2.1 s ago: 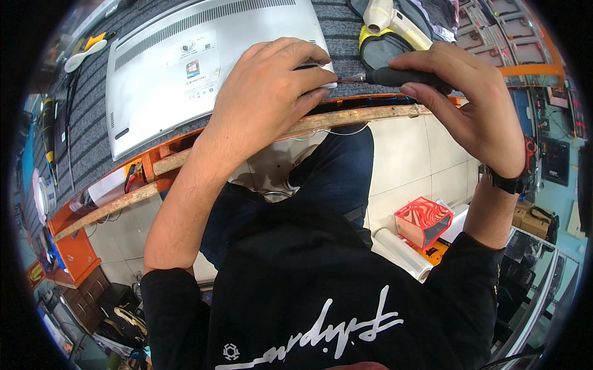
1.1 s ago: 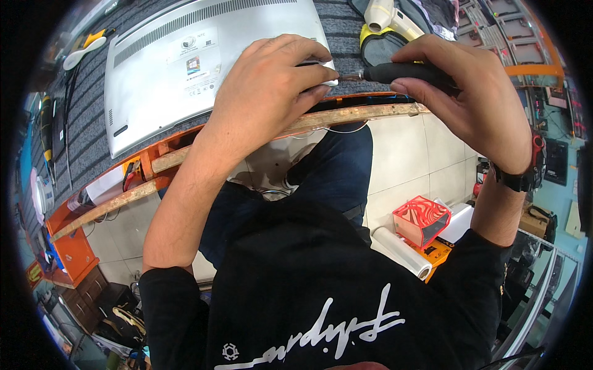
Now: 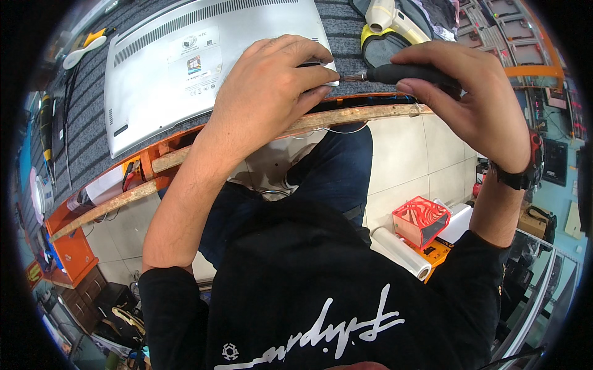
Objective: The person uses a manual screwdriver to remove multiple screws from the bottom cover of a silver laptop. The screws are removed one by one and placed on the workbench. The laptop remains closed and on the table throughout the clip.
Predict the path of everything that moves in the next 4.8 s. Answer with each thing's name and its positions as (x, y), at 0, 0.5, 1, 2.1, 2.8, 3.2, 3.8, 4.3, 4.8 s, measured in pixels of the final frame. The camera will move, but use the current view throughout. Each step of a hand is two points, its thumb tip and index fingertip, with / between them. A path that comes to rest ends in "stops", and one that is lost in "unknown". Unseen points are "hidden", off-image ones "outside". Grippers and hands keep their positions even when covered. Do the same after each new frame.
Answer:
black-handled screwdriver: (395, 74) (389, 79) (382, 74) (387, 73) (386, 76) (390, 76) (388, 77) (388, 84) (389, 83)
left hand: (322, 89)/(326, 76) (322, 86)/(323, 73) (322, 86)/(323, 78) (324, 86)/(326, 73) (323, 87)/(326, 75) (324, 86)/(327, 74) (323, 88)/(326, 74) (108, 30)/(112, 12) outside
right hand: (414, 89)/(404, 60) (412, 97)/(408, 66) (409, 83)/(410, 59) (399, 83)/(399, 54) (408, 88)/(399, 60) (405, 88)/(395, 62) (403, 88)/(394, 62) (403, 95)/(396, 71) (402, 97)/(400, 74)

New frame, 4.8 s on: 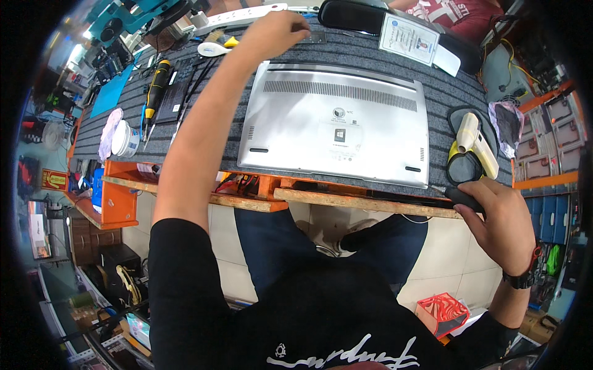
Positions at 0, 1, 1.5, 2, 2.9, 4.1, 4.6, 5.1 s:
black-handled screwdriver: (459, 196) (468, 211) (427, 199) (419, 201) (417, 207) (444, 189) (437, 174) (433, 171)
silver laptop: (337, 125) (337, 125) (337, 125) (337, 125) (337, 125) (342, 118) (349, 107) (349, 111)
left hand: (307, 35)/(303, 29) (326, 28)/(319, 26) (344, 160)/(351, 159) (340, 164)/(347, 162) (337, 168)/(342, 167) (346, 172)/(355, 145) (375, 145)/(384, 119) (376, 148)/(384, 121)
right hand: (464, 208)/(467, 192) (465, 227)/(481, 206) (427, 216)/(438, 191) (421, 218)/(430, 193) (419, 226)/(429, 202) (444, 205)/(453, 184) (440, 189)/(445, 168) (437, 185)/(441, 164)

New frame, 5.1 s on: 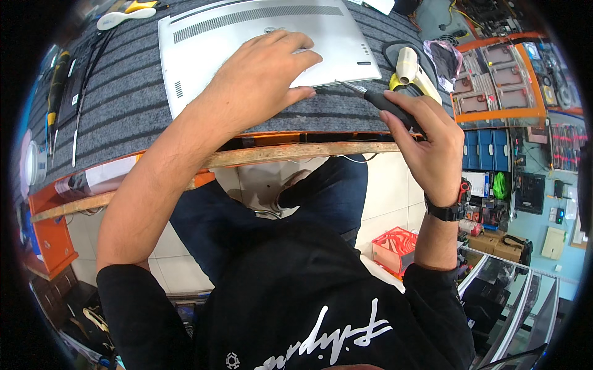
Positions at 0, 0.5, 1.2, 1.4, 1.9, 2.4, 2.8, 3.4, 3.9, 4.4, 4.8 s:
black-handled screwdriver: (382, 102) (382, 101) (382, 101) (381, 101) (382, 101) (381, 102) (378, 93) (377, 91) (376, 92) (374, 88) (377, 92)
left hand: (307, 87)/(314, 56) (307, 86)/(314, 56) (308, 88)/(331, 73) (305, 88)/(330, 75) (305, 85)/(325, 71) (305, 87)/(328, 73) (304, 83)/(329, 67) (305, 85)/(327, 69) outside outside outside
right hand: (388, 117)/(390, 94) (388, 117)/(391, 94) (387, 117)/(390, 94) (387, 117)/(389, 93) (387, 116)/(389, 92) (386, 114)/(391, 92) (387, 107)/(398, 94) (392, 100)/(404, 90) (395, 112)/(401, 86) (393, 104)/(404, 84) (396, 108)/(402, 92)

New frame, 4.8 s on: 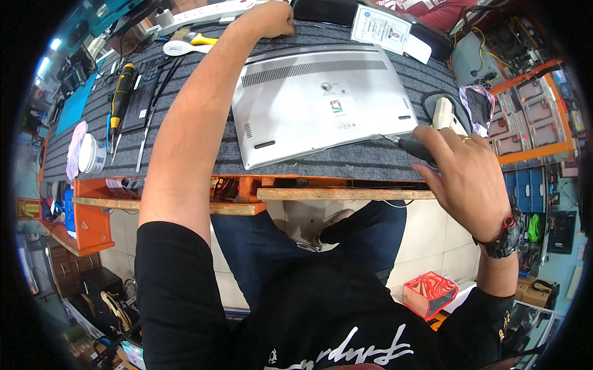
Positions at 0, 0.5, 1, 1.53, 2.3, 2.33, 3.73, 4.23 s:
black-handled screwdriver: (412, 147) (411, 143) (411, 145) (410, 149) (357, 104) (357, 103) (364, 167) (358, 164)
left hand: (287, 30)/(281, 29) (285, 30)/(279, 28) (264, 25)/(261, 22) (268, 68)/(267, 67) (275, 65)/(286, 72) (274, 63)/(286, 71) (312, 126)/(315, 93) (311, 134)/(317, 91)
right hand: (427, 161)/(433, 148) (428, 158)/(432, 146) (423, 161)/(429, 144) (420, 160)/(424, 150) (370, 132)/(370, 95) (369, 130)/(368, 94) (375, 182)/(370, 158) (369, 179)/(363, 154)

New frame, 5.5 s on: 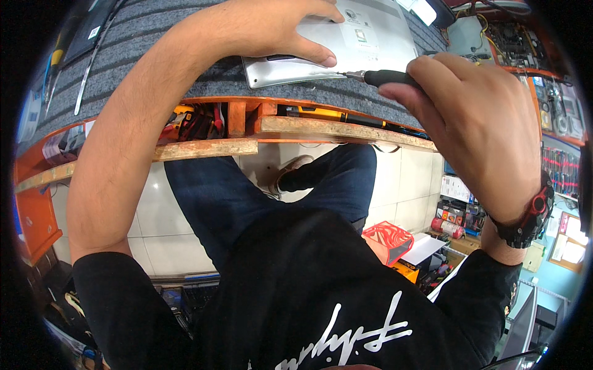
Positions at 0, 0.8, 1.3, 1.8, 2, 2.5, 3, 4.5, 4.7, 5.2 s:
black-handled screwdriver: (387, 79) (394, 93) (390, 91) (392, 88) (391, 89) (392, 84) (391, 89) stops
right hand: (422, 96)/(420, 76) (410, 112)/(409, 85) (411, 113)/(410, 86) (425, 110)/(426, 89) (413, 112)/(414, 82) (425, 105)/(421, 79) (413, 109)/(416, 84) (400, 110)/(410, 91) (405, 114)/(408, 86) (405, 110)/(407, 86)

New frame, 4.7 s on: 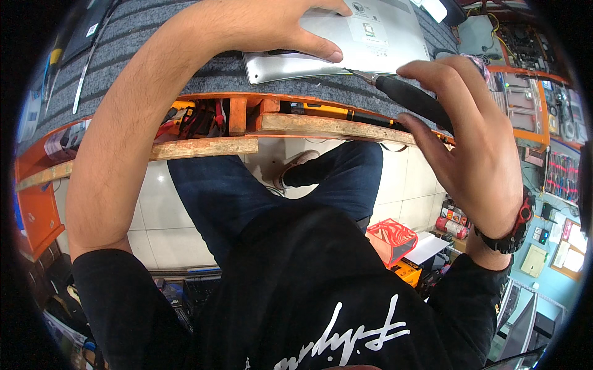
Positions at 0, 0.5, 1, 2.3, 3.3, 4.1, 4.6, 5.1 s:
black-handled screwdriver: (400, 92) (399, 90) (398, 90) (399, 90) (400, 119) stops
right hand: (414, 114)/(418, 85) (414, 110)/(417, 85) (410, 110)/(421, 89) (410, 110)/(421, 89) (398, 132)/(410, 113) stops

